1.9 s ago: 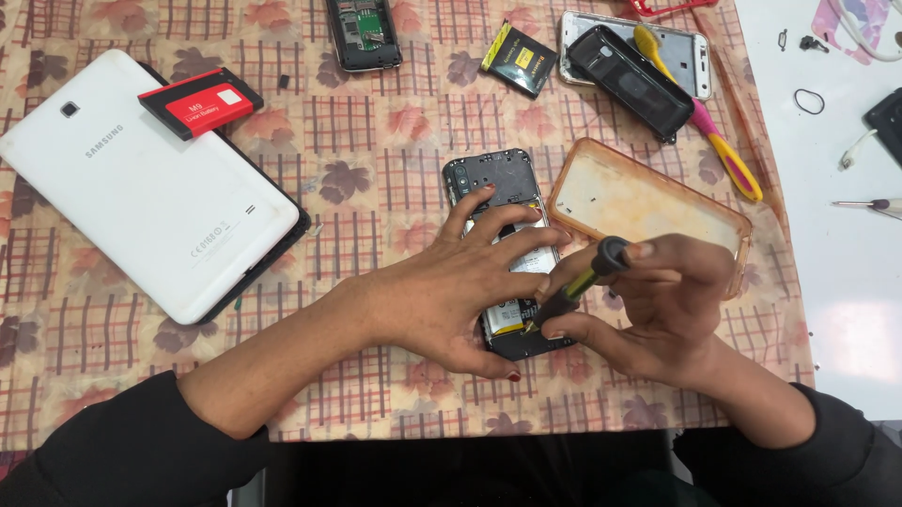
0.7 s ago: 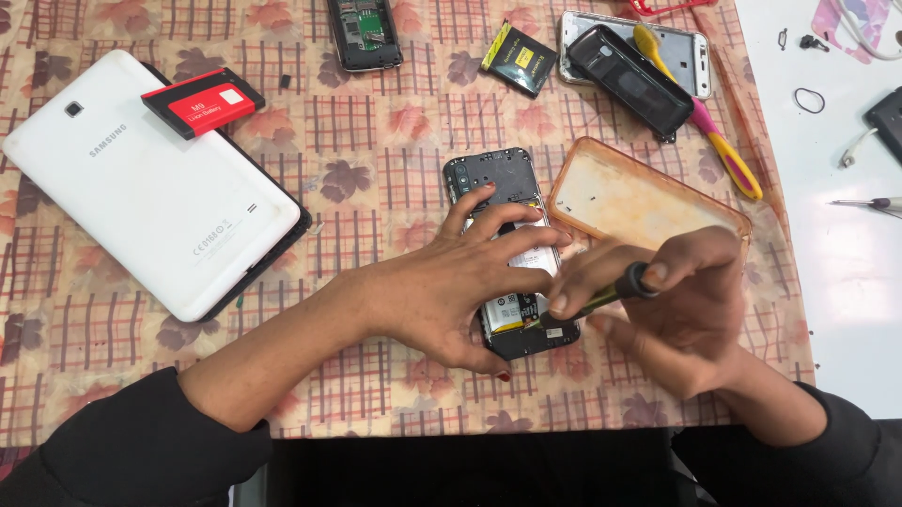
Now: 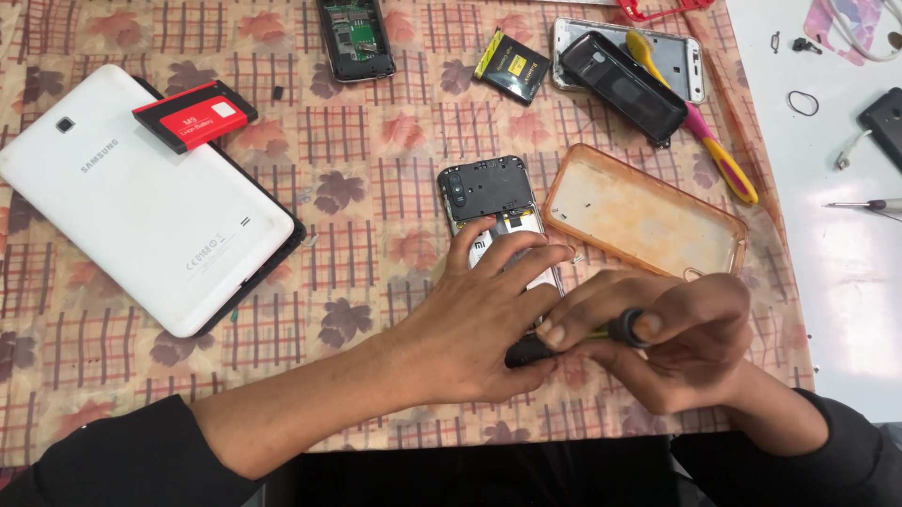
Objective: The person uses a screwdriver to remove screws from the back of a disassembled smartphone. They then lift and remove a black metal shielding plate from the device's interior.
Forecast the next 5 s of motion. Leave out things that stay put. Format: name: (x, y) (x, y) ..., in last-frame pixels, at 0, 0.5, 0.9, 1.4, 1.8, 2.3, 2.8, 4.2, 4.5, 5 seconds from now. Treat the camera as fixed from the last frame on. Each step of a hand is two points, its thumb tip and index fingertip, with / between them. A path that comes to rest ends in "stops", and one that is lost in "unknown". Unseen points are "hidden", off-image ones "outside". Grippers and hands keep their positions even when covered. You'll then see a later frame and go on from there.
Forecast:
black and green screwdriver: (600, 331) (606, 313) (608, 313) (621, 313) (583, 313) (596, 309) (586, 313) (628, 306) (663, 294) (741, 275)
left hand: (546, 380)/(538, 313) (554, 373)/(538, 315) (556, 376)/(534, 323) (530, 373)/(530, 329) (537, 382)/(543, 299) (546, 376)/(549, 297) (538, 382)/(545, 305) (540, 378)/(534, 328) (544, 355)/(524, 334) (552, 325)/(555, 315)
right hand: (594, 348)/(653, 314) (607, 331)/(665, 289) (606, 334)/(666, 288) (611, 337)/(678, 290) (567, 347)/(622, 301) (572, 345)/(642, 287) (563, 351)/(631, 295) (595, 340)/(683, 274) (619, 321)/(737, 257) (713, 277)/(772, 251)

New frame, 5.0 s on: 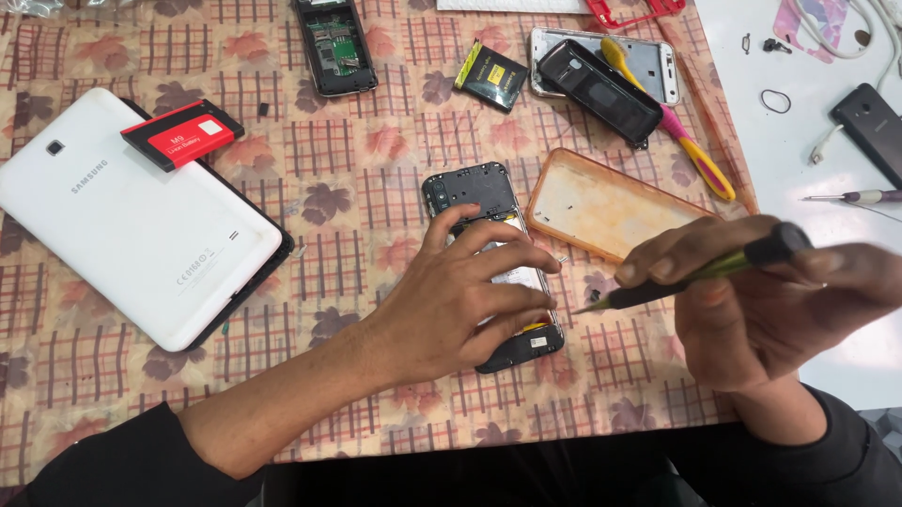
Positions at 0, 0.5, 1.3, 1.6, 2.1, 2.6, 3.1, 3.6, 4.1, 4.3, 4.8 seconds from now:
black and green screwdriver: (708, 270) (588, 268) (557, 285) (643, 176) (630, 170) (587, 206) (574, 217) (564, 235) (555, 250) stops
opened Mi smartphone with white battery: (492, 265) (492, 266) (495, 270) (491, 261) (494, 262) (489, 250) (490, 246) (488, 225) stops
small black shielding plate: (523, 349) (523, 349) (523, 349) (523, 349) (523, 349) (523, 349) (533, 331) (518, 318) (505, 307) stops
left hand: (538, 326)/(541, 318) (545, 322)/(561, 305) (531, 321)/(549, 312) (527, 386)/(571, 281) (512, 365)/(536, 306) (505, 331)/(480, 322) (507, 325)/(475, 335) (512, 324)/(502, 329) (507, 334)/(502, 284) (510, 334)/(506, 284) (510, 330)/(494, 297)
right hand: (684, 274)/(733, 246) (555, 310)/(556, 290) (551, 311)/(566, 298) (608, 238)/(624, 219) (610, 217)/(613, 201) (569, 245)/(575, 229) (554, 261)/(565, 244) (558, 287)/(554, 264) (555, 298)/(546, 283) (559, 297)/(547, 283) (556, 305)/(542, 285)

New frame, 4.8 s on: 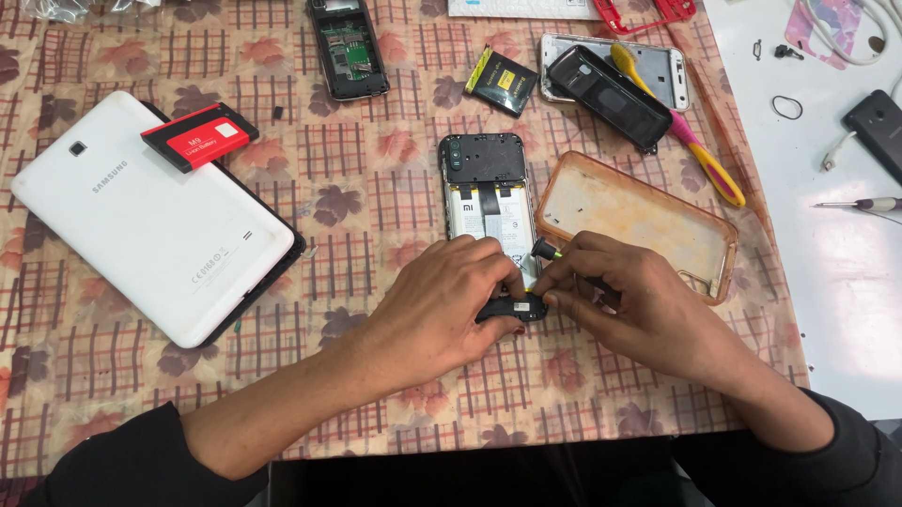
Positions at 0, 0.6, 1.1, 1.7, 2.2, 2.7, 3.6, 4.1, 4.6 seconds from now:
black and green screwdriver: (558, 256) (557, 256) (568, 237) (608, 220) (608, 253) (569, 244) (632, 213) (522, 307) (567, 269)
small black shielding plate: (510, 308) (512, 309) hidden hidden (362, 212) (362, 212) (368, 282) (379, 310) (490, 260)
left hand: (514, 332)/(499, 300) (522, 339)/(507, 293) (512, 312)/(499, 264) (405, 204)/(414, 180) (493, 307)/(503, 284) (501, 282)/(500, 182) (383, 247)/(388, 195) (364, 316)/(376, 272) (487, 265)/(487, 248)
right hand: (559, 307)/(546, 288) (554, 324)/(547, 291) (556, 297)/(547, 271) (609, 241)/(622, 172) (600, 267)/(651, 222) (555, 284)/(601, 206) (613, 249)/(690, 167) (530, 318)/(520, 292) (538, 290)/(541, 251)

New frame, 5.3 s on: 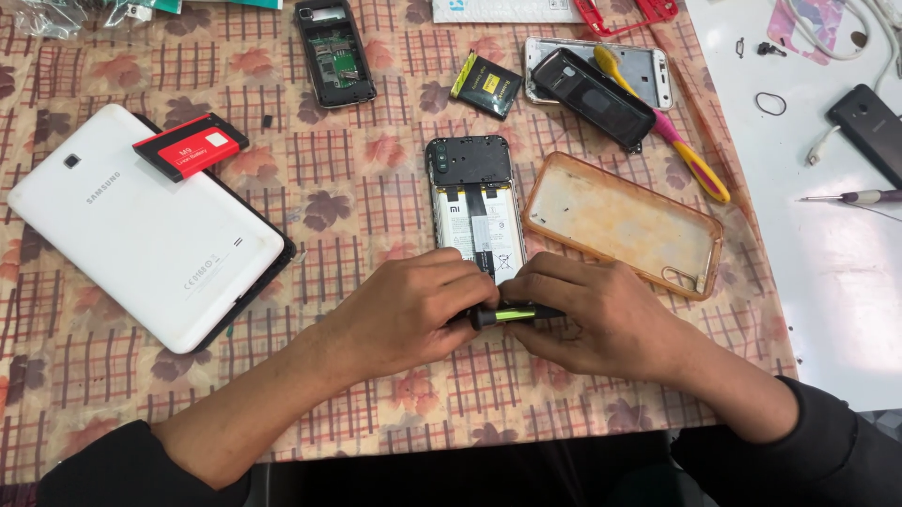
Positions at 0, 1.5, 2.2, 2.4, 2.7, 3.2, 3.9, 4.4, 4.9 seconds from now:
black and green screwdriver: (514, 314) (522, 307) (520, 301) (524, 290) (527, 275) (522, 273) (540, 308) (551, 246) (562, 249)
left hand: (475, 325)/(484, 303) (475, 333)/(476, 306) (477, 332)/(487, 280) (474, 327)/(490, 274) (470, 325)/(493, 244) (466, 327)/(489, 251) (469, 313)/(497, 253) (386, 265)/(387, 268) (424, 282)/(434, 269)
right hand: (516, 334)/(508, 296) (530, 325)/(518, 289) (532, 321)/(515, 284) (531, 317)/(511, 274) (532, 301)/(519, 282) (528, 300)/(519, 286) (526, 333)/(509, 304) (543, 269)/(522, 269) (558, 273)/(575, 212)

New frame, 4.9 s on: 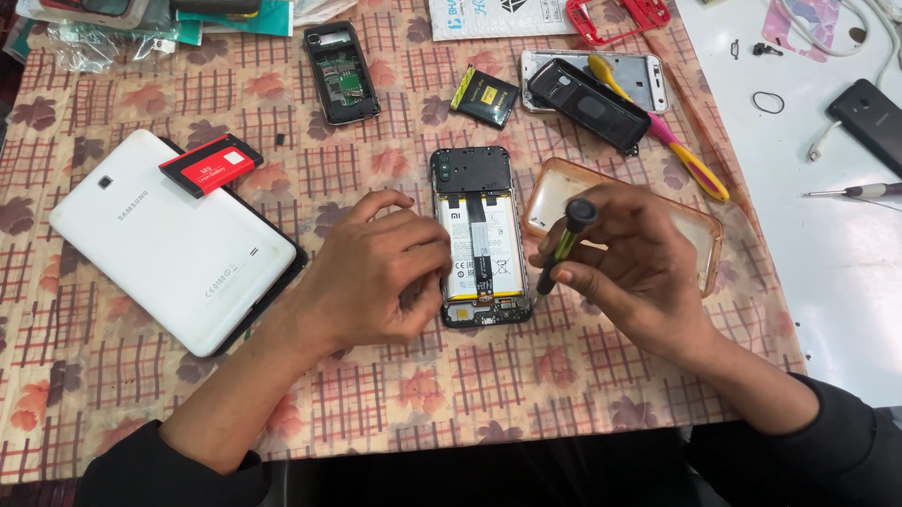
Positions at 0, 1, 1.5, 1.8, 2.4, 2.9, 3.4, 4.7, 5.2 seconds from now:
black and green screwdriver: (564, 246) (561, 249) (557, 280) (545, 300) (547, 307) (547, 310) (531, 377) (550, 334) (548, 321)
opened Mi smartphone with white battery: (481, 237) (483, 247) (482, 263) stops
left hand: (431, 282)/(441, 269) (443, 316)/(452, 310) (470, 361)/(495, 304) (468, 363)/(497, 309) (468, 367)/(497, 299) (470, 369)/(496, 297) (469, 338)/(497, 294) stops
right hand: (560, 270)/(575, 210) (558, 268)/(586, 207) (556, 305)/(585, 234) (545, 331)/(578, 270) (545, 337)/(579, 280) (547, 339)/(577, 283) (547, 415)/(546, 395) (553, 361)/(579, 316) (541, 352)/(584, 296)

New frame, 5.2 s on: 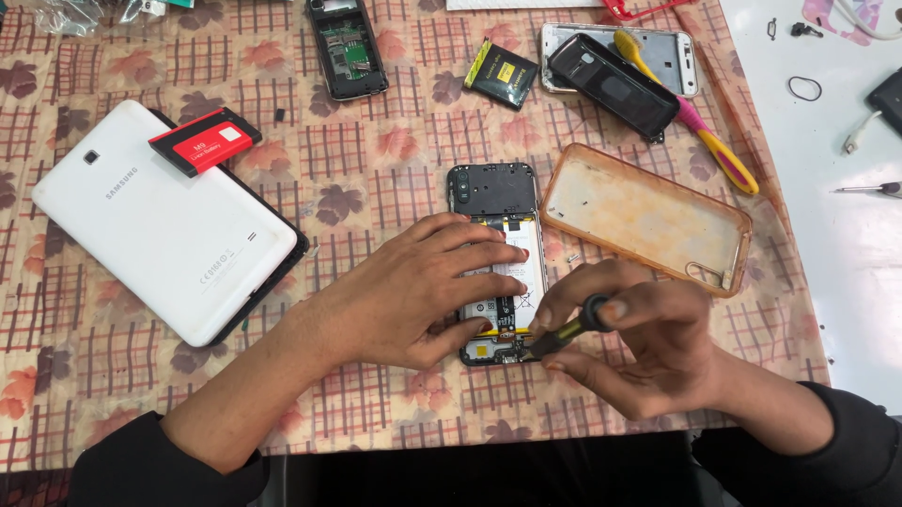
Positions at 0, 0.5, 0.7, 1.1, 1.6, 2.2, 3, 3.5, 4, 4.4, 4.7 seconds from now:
black and green screwdriver: (569, 330) (604, 308) (680, 189) (666, 171) (645, 196) (567, 261) (506, 328) (617, 203) (590, 220) (595, 256) (592, 257)
opened Mi smartphone with white battery: (500, 263) (504, 265) (503, 265) (502, 266) (503, 267) (497, 267) (491, 349) (499, 353) (468, 331) stops
left hand: (475, 333)/(516, 291) (478, 336)/(518, 292) (478, 333)/(515, 290) (481, 331)/(513, 291) (484, 271)/(492, 218) (467, 261)/(461, 194) (480, 291)/(503, 227) (471, 299)/(487, 240) (470, 267)/(502, 227) (468, 282)/(496, 231) (492, 288)/(511, 233)
right hand: (558, 359)/(613, 309) (580, 335)/(657, 275) (629, 224)/(743, 166) (631, 208)/(722, 138) (611, 236)/(695, 151) (555, 311)/(591, 226) (519, 384)/(518, 272) (587, 249)/(674, 169) (563, 268)/(633, 171) (570, 295)/(632, 223) (571, 295)/(634, 224)

